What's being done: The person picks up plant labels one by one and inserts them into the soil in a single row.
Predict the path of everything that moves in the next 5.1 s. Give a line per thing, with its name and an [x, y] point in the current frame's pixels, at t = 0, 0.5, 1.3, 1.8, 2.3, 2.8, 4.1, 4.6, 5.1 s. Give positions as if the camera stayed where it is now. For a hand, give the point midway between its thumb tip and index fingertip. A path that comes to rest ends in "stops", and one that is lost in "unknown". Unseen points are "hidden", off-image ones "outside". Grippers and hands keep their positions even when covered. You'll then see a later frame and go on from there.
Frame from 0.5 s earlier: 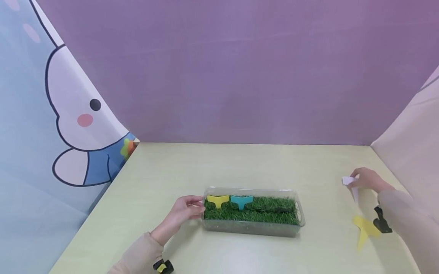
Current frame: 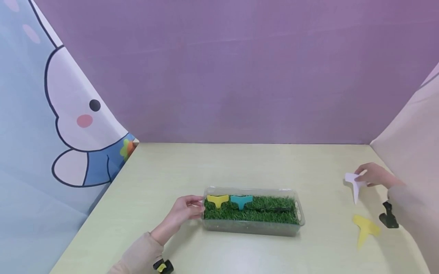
white T-shaped plant label: hidden hidden [345, 168] [329, 166] [315, 171] [303, 176] [270, 198] [267, 201] [266, 205]

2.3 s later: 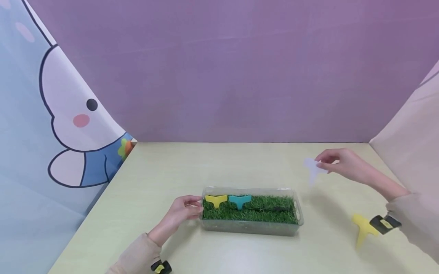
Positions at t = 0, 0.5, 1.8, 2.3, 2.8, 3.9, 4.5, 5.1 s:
white T-shaped plant label: [314, 168] [302, 173] [270, 195] [267, 199] [265, 203] [263, 204] stops
right hand: [317, 164] [304, 169] [272, 194] [270, 199] [268, 202] [264, 205] [264, 207] [269, 205]

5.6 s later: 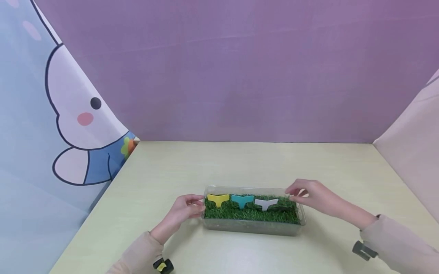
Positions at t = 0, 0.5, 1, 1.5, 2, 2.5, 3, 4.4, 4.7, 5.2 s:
yellow T-shaped plant label: hidden [368, 229] [368, 229] [368, 229] [368, 229] [368, 229] [367, 228] hidden [359, 211] [347, 197]
right hand: [288, 198] [311, 196] [333, 201] [352, 210] [360, 216] [363, 221] [362, 223] unknown

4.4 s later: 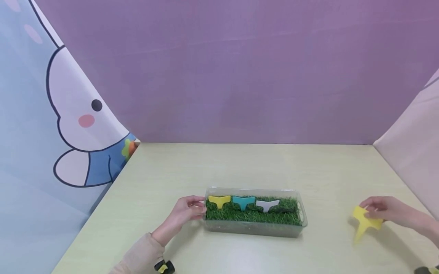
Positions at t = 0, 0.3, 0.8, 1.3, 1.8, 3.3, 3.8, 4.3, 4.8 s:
yellow T-shaped plant label: hidden [360, 212] [348, 198] [338, 189] [326, 186] [296, 198] [293, 201] [292, 203] [290, 204]

